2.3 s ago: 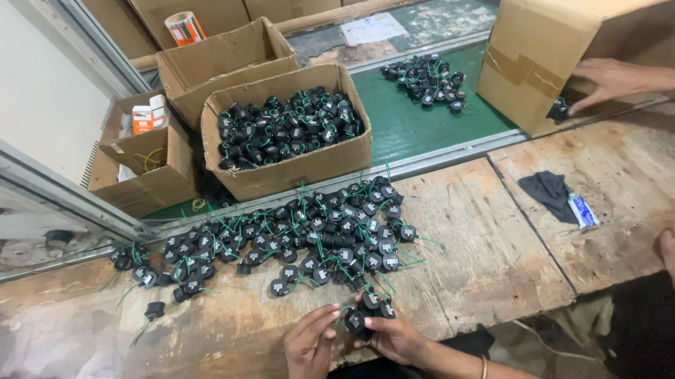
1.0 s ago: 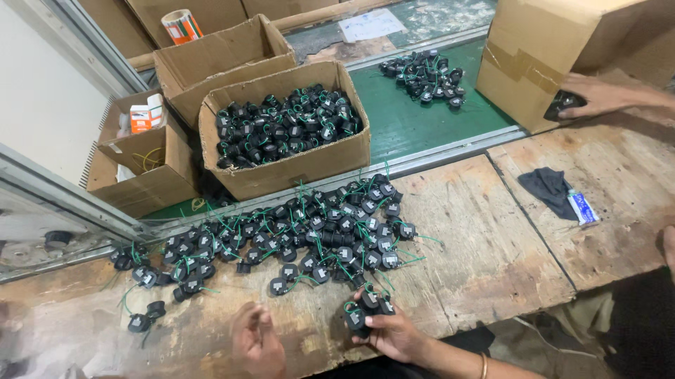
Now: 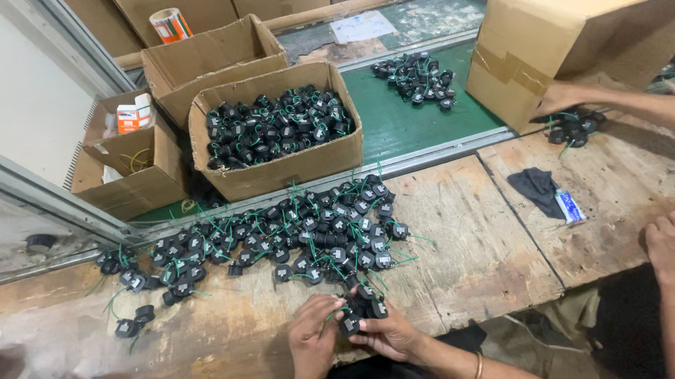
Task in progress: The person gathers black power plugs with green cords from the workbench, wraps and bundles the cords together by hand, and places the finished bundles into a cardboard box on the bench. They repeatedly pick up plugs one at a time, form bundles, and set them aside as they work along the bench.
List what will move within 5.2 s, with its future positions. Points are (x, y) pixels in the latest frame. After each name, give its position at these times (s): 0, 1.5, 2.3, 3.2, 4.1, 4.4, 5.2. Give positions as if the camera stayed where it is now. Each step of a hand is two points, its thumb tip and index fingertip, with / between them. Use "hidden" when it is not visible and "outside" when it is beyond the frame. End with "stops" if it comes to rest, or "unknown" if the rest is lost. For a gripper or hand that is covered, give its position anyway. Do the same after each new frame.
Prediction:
bundle of black plugs with green cords: (362, 308) (356, 320) (355, 319) (355, 306) (360, 323) (326, 240) hidden
black plug with green cord: (313, 275) (299, 293) (277, 301) (347, 316) hidden hidden hidden
left hand: (339, 313)/(340, 303) (278, 317)/(287, 291) (267, 295)/(268, 285) (339, 328)/(333, 320) (272, 309)/(268, 299) (285, 299)/(277, 292) (262, 303)/(253, 298)
right hand: (362, 323)/(353, 292) (362, 325)/(342, 298) (362, 322)/(342, 295) (349, 332)/(345, 289) (362, 345)/(348, 297) (332, 264)/(317, 211) (344, 370)/(325, 355)

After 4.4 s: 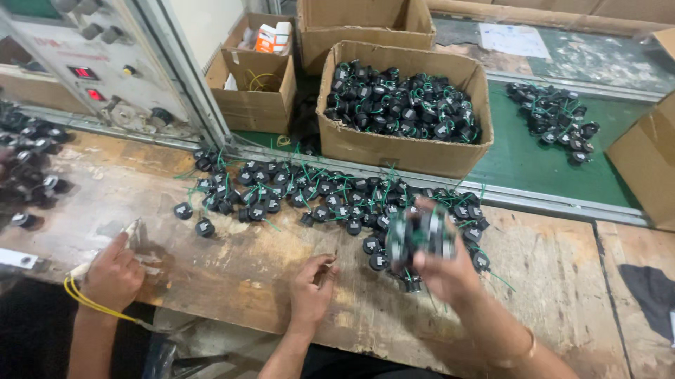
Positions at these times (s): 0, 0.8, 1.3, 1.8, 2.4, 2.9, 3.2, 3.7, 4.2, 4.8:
loose heap of black plugs with green cords: (251, 189) (251, 189) (251, 189) (262, 195) (240, 196) (235, 191) (246, 184) (324, 221) stops
left hand: (337, 268)/(332, 257) (320, 262)/(315, 252) (327, 154)/(323, 132) (328, 189)/(328, 173) (363, 261)/(365, 244) (216, 186)/(179, 178) (242, 149)/(209, 133) (326, 200)/(318, 174) (301, 309)/(299, 301) (363, 325)/(365, 319)
right hand: (421, 263)/(420, 205) (371, 361)/(359, 338) (375, 338)/(369, 331) (373, 341)/(368, 334) (371, 350)/(362, 336) (370, 349)/(364, 338) (372, 341)/(367, 334) (370, 344)/(365, 334) (367, 349)/(363, 335) (379, 342)/(378, 308)

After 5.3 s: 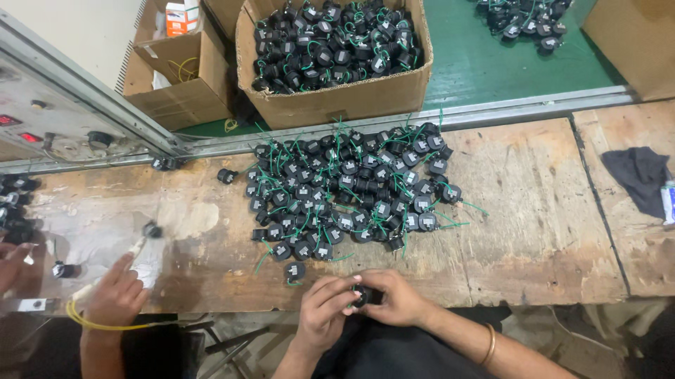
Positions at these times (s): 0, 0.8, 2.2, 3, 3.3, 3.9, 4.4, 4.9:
bundle of black plugs with green cords: (364, 296) (366, 294) (368, 295) (365, 286) (375, 290) (373, 296) (378, 295) (380, 295)
black plug with green cord: (294, 273) (295, 271) (358, 292) (343, 294) (374, 292) hidden hidden hidden
black plug with green cord: (302, 249) (302, 249) (302, 249) (302, 249) (302, 249) (302, 249) (302, 249) (352, 305)
left hand: (352, 302)/(353, 292) (284, 282)/(286, 270) (364, 288)/(352, 282) (337, 278)/(337, 274) (353, 279)/(359, 271) (379, 299)/(359, 296) (324, 260)/(315, 245) (344, 282)/(342, 272)
right hand: (359, 309)/(352, 286) (364, 302)/(349, 284) (366, 307)/(356, 278) (362, 314)/(356, 271) (359, 308)/(358, 284) (363, 312)/(361, 298) (355, 314)/(368, 298) (368, 321)/(356, 275)

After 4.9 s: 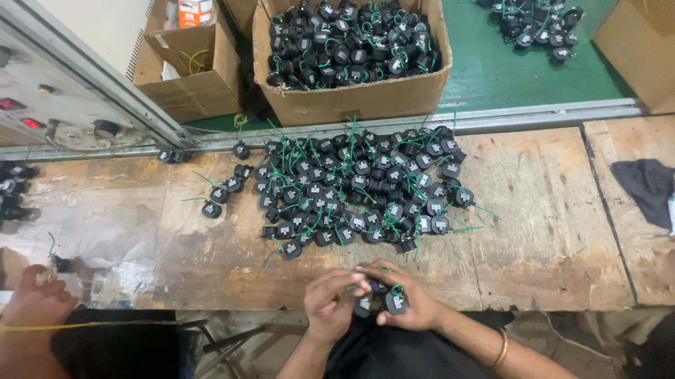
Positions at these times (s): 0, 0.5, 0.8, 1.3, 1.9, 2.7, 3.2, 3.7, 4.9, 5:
bundle of black plugs with green cords: (390, 297) (386, 293) (387, 294) (402, 274) (402, 268) (394, 287) (397, 272) (397, 267) (389, 276) (388, 274)
black plug with green cord: (365, 305) (370, 288) (376, 294) hidden hidden hidden hidden hidden hidden hidden
black plug with green cord: (324, 237) (324, 237) (324, 237) (323, 238) (386, 281) (375, 301) (386, 277) hidden hidden hidden
black plug with green cord: (345, 234) (345, 234) (345, 234) (345, 234) (345, 234) (345, 234) (345, 234) (372, 281) (379, 291) (376, 290)
left hand: (356, 282)/(355, 272) (372, 297)/(364, 286) (359, 272)/(350, 260) (324, 245)/(328, 232) (368, 276)/(367, 275) (378, 288)/(359, 283) (330, 228)/(339, 215) (362, 257)/(367, 250) (337, 221)/(350, 208) (329, 223)/(343, 206)
right hand: (377, 323)/(366, 276) (369, 305)/(369, 284) (376, 308)/(374, 284) (404, 280)/(391, 261) (398, 280)/(389, 257) (384, 302)/(378, 278) (400, 278)/(391, 254) (397, 285)/(390, 249) (396, 290)/(383, 254) (394, 290)/(381, 253)

